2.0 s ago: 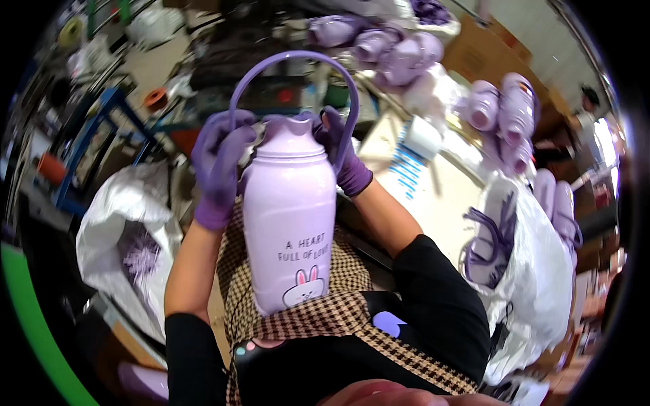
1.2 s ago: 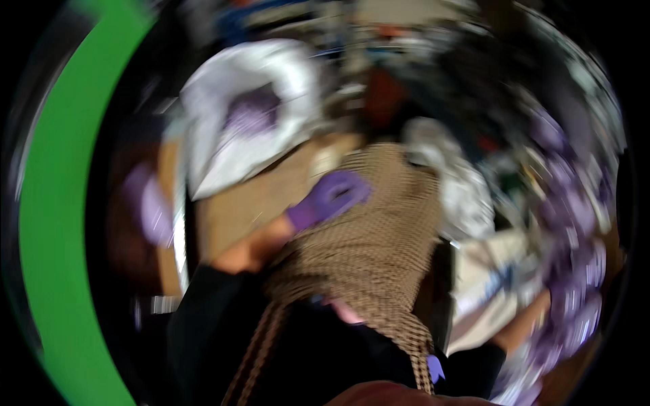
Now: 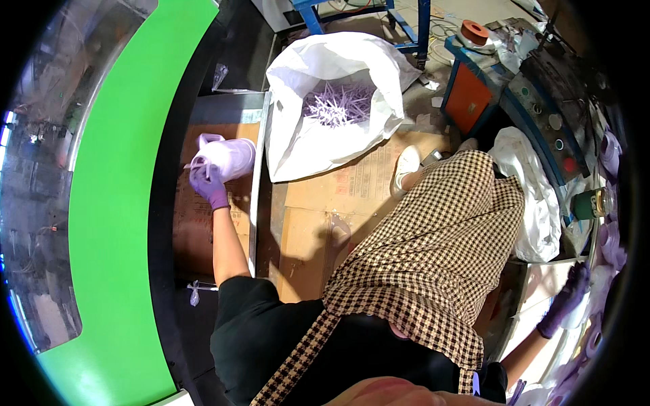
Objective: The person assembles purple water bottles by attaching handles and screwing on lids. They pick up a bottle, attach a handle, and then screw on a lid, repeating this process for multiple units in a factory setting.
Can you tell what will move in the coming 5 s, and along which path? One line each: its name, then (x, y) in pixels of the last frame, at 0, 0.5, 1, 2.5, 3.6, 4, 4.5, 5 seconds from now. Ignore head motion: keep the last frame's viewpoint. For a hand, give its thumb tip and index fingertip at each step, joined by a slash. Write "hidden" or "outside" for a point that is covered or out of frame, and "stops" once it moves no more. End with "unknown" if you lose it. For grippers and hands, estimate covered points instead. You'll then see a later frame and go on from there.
purple bottle with bear print: (225, 158) (520, 227) (527, 219) (492, 169) (457, 184) (510, 197) (525, 188) (538, 198)
thin lilac plastic sprue: (196, 165) (458, 195) (458, 195) hidden hidden hidden hidden hidden
left hand: (216, 166)/(210, 165) (443, 229)/(451, 226) (449, 221)/(455, 159) (447, 216)/(462, 191) (408, 195)/(415, 185) (440, 208)/(448, 165) (451, 213)/(474, 175) (468, 226)/(481, 188)
right hand: (581, 273)/(583, 262) (456, 209)/(456, 181) (451, 229)/(467, 206) (440, 219)/(442, 204) (532, 183)/(536, 181) (536, 190)/(538, 189) (453, 209)/(451, 204) (460, 230)/(459, 217)

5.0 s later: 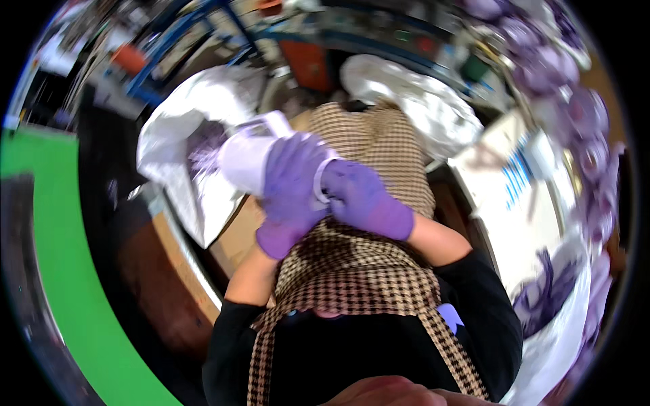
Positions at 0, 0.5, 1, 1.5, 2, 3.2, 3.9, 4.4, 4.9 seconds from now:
purple bottle with bear print: (262, 162) (348, 140) (345, 143) (345, 139) (352, 142) outside outside outside outside
left hand: (340, 188)/(321, 148) (324, 238)/(343, 239) (326, 242)/(347, 245) (332, 242)/(346, 243) (331, 243)/(353, 243) outside outside (352, 112)/(356, 100) (369, 111)/(369, 103)
right hand: (334, 198)/(323, 189) (502, 207)/(513, 199) (501, 206)/(513, 194) (502, 203)/(506, 204) (383, 85)/(386, 88) (371, 132)/(374, 127) (366, 136)/(368, 130) (398, 141)/(401, 134) (545, 278)/(549, 266)

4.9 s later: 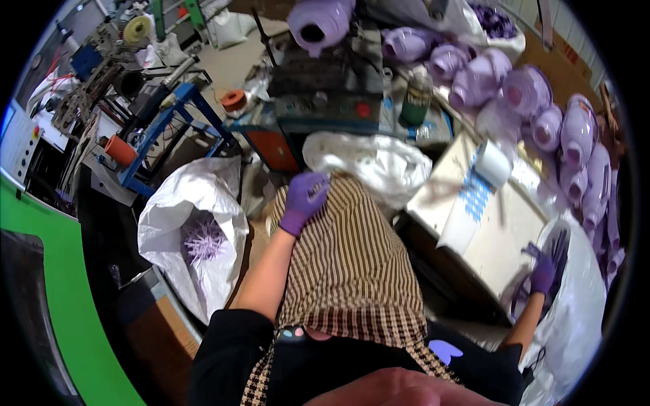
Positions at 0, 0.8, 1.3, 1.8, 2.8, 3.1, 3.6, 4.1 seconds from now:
purple bottle with bear print: (322, 17) (322, 17) (322, 17) (323, 12) (326, 240) (324, 235) (328, 241) (340, 231)
purple arched handle: hidden (514, 147) (510, 167) (508, 179) (367, 36) (312, 64) (255, 249) (328, 72)
left hand: (329, 185)/(328, 178) (333, 187)/(332, 180) (332, 48)/(314, 44) (347, 4)/outside (300, 145)/(311, 136) (291, 140)/(313, 130) (306, 141)/(328, 135) (303, 144)/(294, 121)
right hand: (543, 269)/(543, 257) (521, 212)/(521, 200) (478, 227)/(472, 211) (466, 230)/(464, 219) (427, 125)/(396, 123) (359, 125)/(348, 115) (350, 178)/(348, 171) (372, 123)/(349, 111)

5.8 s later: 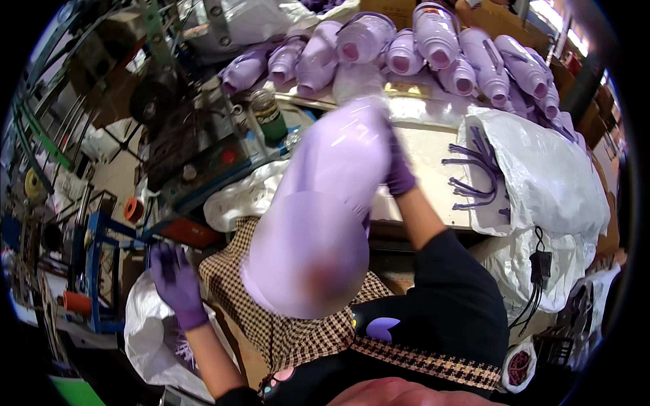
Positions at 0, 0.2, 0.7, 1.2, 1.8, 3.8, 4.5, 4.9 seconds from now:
purple bottle with bear print: (330, 178) (473, 56) (473, 27) hidden hidden hidden hidden hidden
purple bottle with duck print: hidden hidden hidden outside outside (196, 330) (213, 332) (217, 329)
left hand: (164, 263)/(161, 246) (188, 301)/(189, 291) (195, 313)/(197, 307) (239, 404)/(238, 402) outside (242, 316)/(215, 309) (237, 330)/(215, 330) (244, 331)/(233, 336)
right hand: (375, 131)/(372, 120) (511, 124)/(503, 109) (476, 42)/(481, 46) (362, 166)/(354, 153) (322, 166)/(313, 164) (273, 337)/(252, 327) (282, 186)/(279, 180) (267, 186)/(267, 181)

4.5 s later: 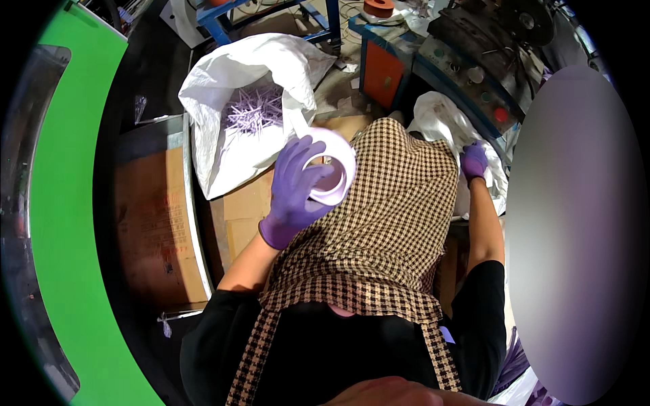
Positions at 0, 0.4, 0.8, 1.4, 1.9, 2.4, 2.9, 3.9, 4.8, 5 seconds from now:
purple bottle with duck print: (325, 165) (328, 166) (329, 159) (319, 151) (399, 148) (400, 157) (413, 164) (466, 25) (532, 20) (533, 25)
left hand: (337, 189)/(330, 168) (339, 197)/(329, 188) (354, 189)/(332, 126) (369, 198)/(374, 148) (350, 236)/(360, 237) (344, 241)/(358, 249) (357, 219)/(377, 247) (411, 72)/(404, 32) (522, 67)/(540, 40) (463, 132)/(487, 119)
right hand: (464, 155)/(467, 149) (468, 146)/(472, 144) (362, 206)/(363, 185) (367, 208)/(362, 196) (491, 264)/(498, 260) (505, 269)/(508, 271) (468, 134)/(463, 134) (426, 173)/(429, 168) (426, 177)/(430, 172) (458, 210)/(463, 206)

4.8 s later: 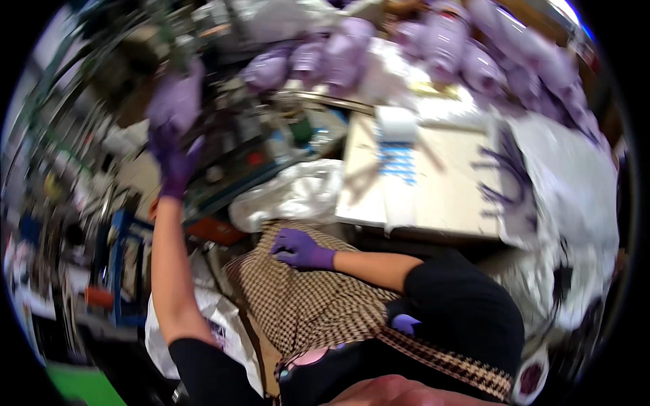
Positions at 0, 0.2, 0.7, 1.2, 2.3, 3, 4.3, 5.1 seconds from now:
purple bottle with duck print: (177, 98) (182, 99) (182, 99) (182, 99) (182, 96) (168, 108) (241, 310) (274, 283)
purple arched handle: hidden hidden hidden (509, 141) (425, 122) (401, 113) (200, 362) (196, 179)
left hand: (205, 138)/(181, 113) (248, 215)/(236, 194) (251, 230)/(250, 227) (251, 236)/(249, 232) (185, 99)/(180, 109) (175, 127)/(169, 138) (196, 250)/(214, 216) (178, 248)/(166, 227)
right hand: (282, 254)/(279, 249) (316, 236)/(313, 231) (501, 158)/(502, 152) (478, 150)/(478, 149) (415, 191)/(409, 183) (415, 187)/(408, 176) (245, 282)/(235, 275) (248, 188)/(233, 185)

